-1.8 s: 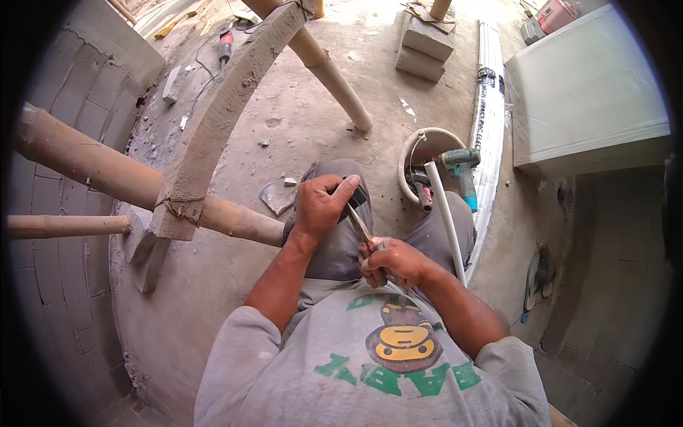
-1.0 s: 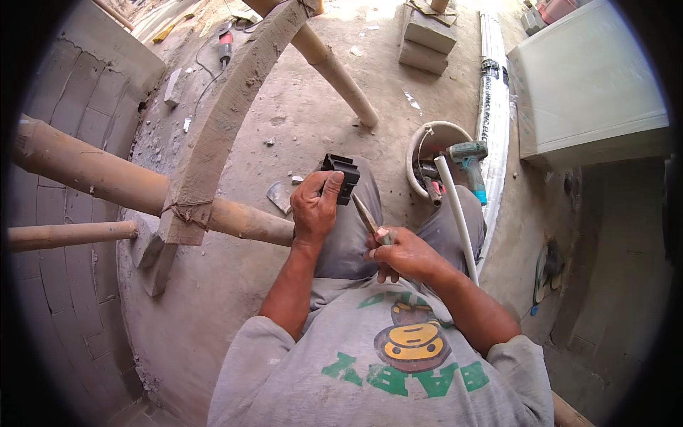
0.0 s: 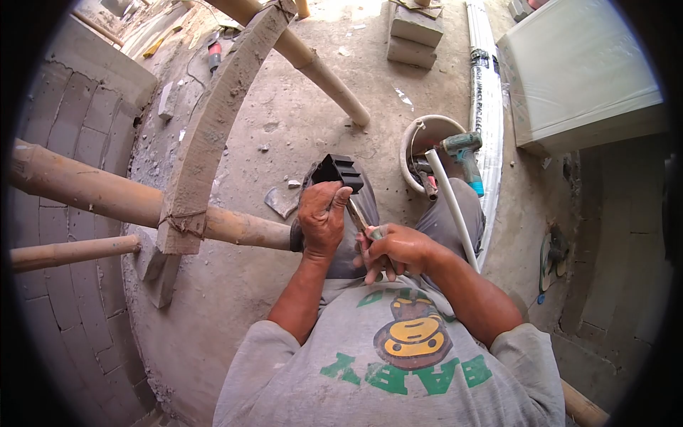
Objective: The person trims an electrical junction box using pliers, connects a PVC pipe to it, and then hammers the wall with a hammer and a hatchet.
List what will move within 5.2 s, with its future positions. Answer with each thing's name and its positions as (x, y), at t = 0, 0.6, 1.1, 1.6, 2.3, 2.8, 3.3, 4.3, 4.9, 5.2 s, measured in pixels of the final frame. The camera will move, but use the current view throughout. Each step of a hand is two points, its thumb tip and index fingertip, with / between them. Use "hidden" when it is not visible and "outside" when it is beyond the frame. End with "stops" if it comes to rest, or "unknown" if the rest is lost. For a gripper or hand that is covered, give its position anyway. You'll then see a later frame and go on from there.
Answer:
black plastic junction box: (337, 175) (335, 177) (333, 188) (338, 192) (343, 205) (339, 189) (334, 187) (326, 193) (330, 194) (337, 208)
long-nose pliers: (370, 234) (371, 229) (367, 234) (375, 233) (380, 243) (374, 236) (373, 234) (370, 233) (370, 236) (376, 247)
left hand: (348, 191)/(340, 186) (354, 201)/(346, 193) (355, 202)/(322, 188) (364, 202)/(335, 168) (366, 225)/(350, 188) (362, 204)/(339, 168) (359, 204)/(332, 165) (352, 207)/(324, 170) (355, 211)/(331, 174) (355, 228)/(341, 189)
right hand: (369, 257)/(363, 252) (373, 246)/(368, 248) (369, 256)/(365, 250) (378, 256)/(377, 252) (385, 265)/(377, 259) (373, 259)/(370, 250) (369, 256)/(366, 244) (368, 258)/(364, 241) (372, 259)/(366, 244) (379, 268)/(371, 254)

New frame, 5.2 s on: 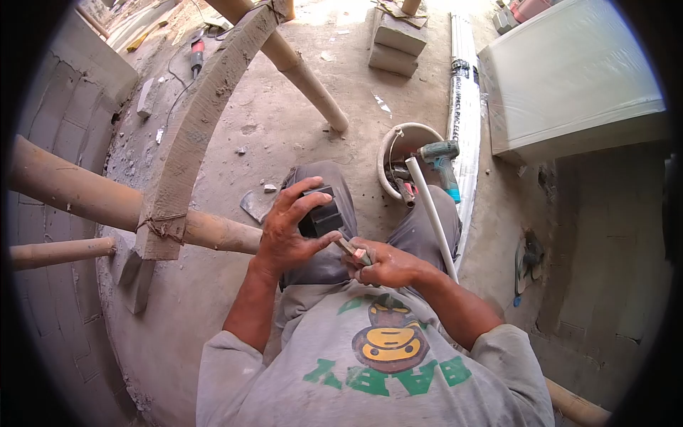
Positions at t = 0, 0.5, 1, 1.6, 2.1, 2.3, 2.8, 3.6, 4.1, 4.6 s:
black plastic junction box: (319, 213) (321, 213) (325, 214) (317, 201) (312, 200) (317, 213) (297, 203) (319, 217) stops
left hand: (337, 234)/(324, 195) (338, 232)/(325, 194) (339, 235)/(332, 199) (337, 222)/(318, 185) (332, 212)/(310, 183) (333, 234)/(324, 198) (301, 195)/(292, 178) (321, 199)/(309, 195) (326, 196)/(314, 195) (327, 197)/(316, 196)
right hand: (360, 274)/(351, 260) (362, 278)/(350, 261) (362, 277)/(350, 266) (355, 269)/(344, 252) (353, 268)/(344, 250) (365, 281)/(352, 271) (359, 271)/(345, 245) (374, 258)/(364, 242) (368, 265)/(362, 259) (368, 267)/(358, 262)

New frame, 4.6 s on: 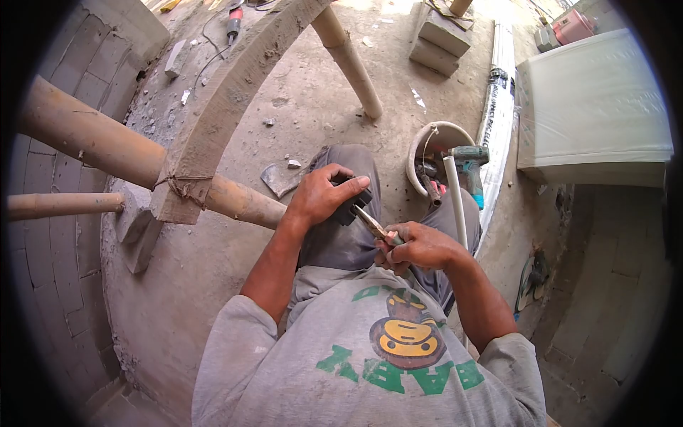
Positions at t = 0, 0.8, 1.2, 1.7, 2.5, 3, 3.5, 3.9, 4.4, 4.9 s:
black plastic junction box: (351, 202) (351, 204) (355, 194) (338, 192) (341, 192) (340, 200) (336, 196) (352, 197) (336, 202) (335, 203)
long-nose pliers: (385, 236) (377, 243) (387, 224) (382, 229) (378, 229) (374, 238) (367, 237) (383, 217) (370, 245) (361, 248)
left hand: (364, 182)/(348, 179) (359, 184)/(352, 175) (364, 166)/(351, 168) (354, 206)/(344, 173) (336, 186)/(338, 182) (334, 202)/(342, 199) (331, 194)/(332, 189) (352, 177)/(338, 190) (338, 183)/(334, 192) (336, 194)/(334, 199)
right hand: (393, 259)/(383, 253) (384, 264)/(375, 257) (391, 237)/(395, 224) (383, 250)/(386, 239) (378, 248)/(377, 234) (377, 262)/(372, 253) (365, 258)/(365, 253) (394, 230)/(400, 219) (370, 267)/(368, 263) (362, 262)/(358, 262)

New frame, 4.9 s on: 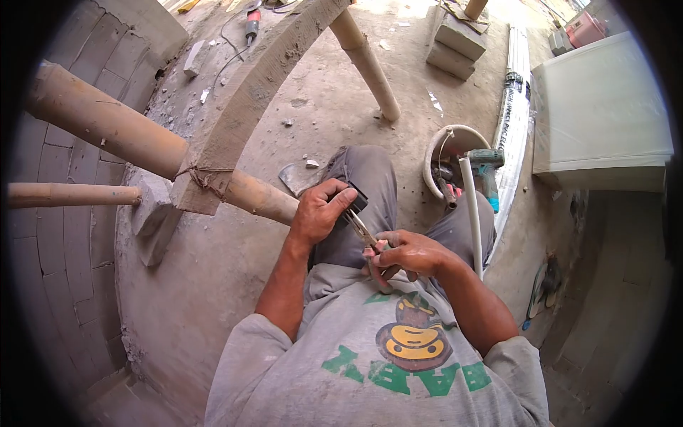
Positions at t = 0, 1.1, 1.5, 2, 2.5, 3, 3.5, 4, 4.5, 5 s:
black plastic junction box: (352, 201) (349, 199) (350, 199) (355, 192) (349, 194) (347, 191) (354, 195) (363, 190) (357, 196) (354, 194)
long-nose pliers: (376, 246) (366, 244) (375, 239) (393, 232) (371, 239) (371, 235) (380, 230) (392, 227) (382, 240) (376, 235)
left hand: (353, 191)/(351, 197) (343, 189)/(347, 196) (348, 185)/(346, 194) (354, 169)/(351, 184) (345, 183)/(348, 190) (340, 181)/(345, 189) (355, 177)/(352, 188) (367, 168)/(355, 182) (357, 179)/(356, 188) (350, 181)/(352, 190)
right hand: (376, 259)/(373, 259) (370, 259)/(354, 253) (374, 260)/(372, 253) (393, 247)/(393, 235) (376, 254)/(367, 254) (369, 246)/(362, 248) (378, 252)/(381, 243) (391, 237)/(395, 227) (382, 255)/(378, 254) (378, 250)/(368, 254)

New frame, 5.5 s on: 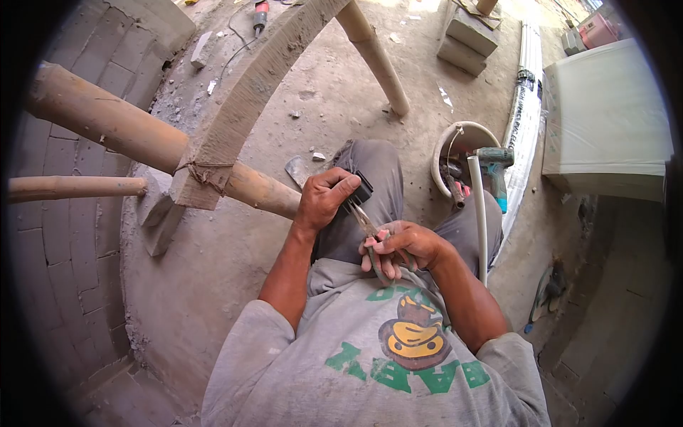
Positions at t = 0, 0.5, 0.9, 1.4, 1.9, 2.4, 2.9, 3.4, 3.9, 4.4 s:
black plastic junction box: (359, 190) (355, 189) (383, 184) (363, 192) (360, 193) (361, 181) (355, 182) (355, 185) (355, 184) (376, 178)
long-nose pliers: (377, 235) (370, 235) (407, 212) (379, 238) (379, 234) (396, 231) (386, 229) (379, 229) (376, 228) (400, 202)
left hand: (356, 180)/(358, 188) (352, 178)/(354, 187) (388, 163)/(373, 175) (360, 174)/(358, 186) (359, 176)/(357, 186) (363, 158)/(358, 177) (360, 175)/(351, 187) (356, 181)/(344, 196) (353, 181)/(337, 196) (384, 158)/(365, 176)
right hand: (379, 249)/(366, 253) (370, 251)/(363, 250) (414, 225)/(422, 217) (383, 255)/(374, 250) (377, 252)/(374, 247) (392, 247)/(396, 242) (387, 249)/(380, 241) (381, 248)/(374, 245) (376, 244)/(372, 244) (412, 221)/(417, 209)

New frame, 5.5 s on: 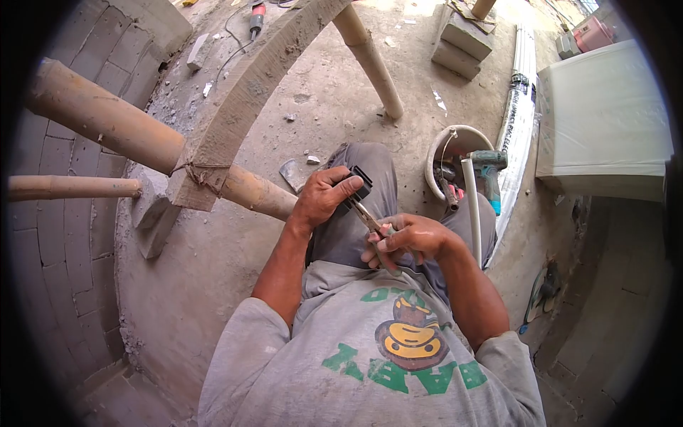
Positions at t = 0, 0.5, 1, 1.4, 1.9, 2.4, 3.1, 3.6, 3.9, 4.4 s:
black plastic junction box: (356, 186) (354, 184) (371, 189) (368, 190) (362, 188) (375, 195) (369, 197) (350, 190) (357, 201) (351, 204)
long-nose pliers: (380, 230) (379, 226) (395, 229) (396, 229) (382, 232) (403, 217) (405, 206) (409, 211) (395, 197) (388, 187)
left hand: (360, 180)/(345, 196) (357, 177)/(344, 193) (381, 175)/(367, 190) (376, 177)/(359, 192) (366, 179)/(354, 196) (384, 171)/(367, 190) (372, 175)/(366, 182) (354, 179)/(353, 175) (356, 196)/(356, 183) (357, 207)/(358, 203)
right hand: (381, 249)/(375, 245) (375, 245)/(375, 241) (395, 249)/(392, 245) (404, 251)/(397, 248) (385, 249)/(377, 246) (417, 231)/(419, 220) (416, 213)/(421, 205) (409, 219)/(413, 209) (377, 202)/(383, 201) (368, 195)/(379, 198)

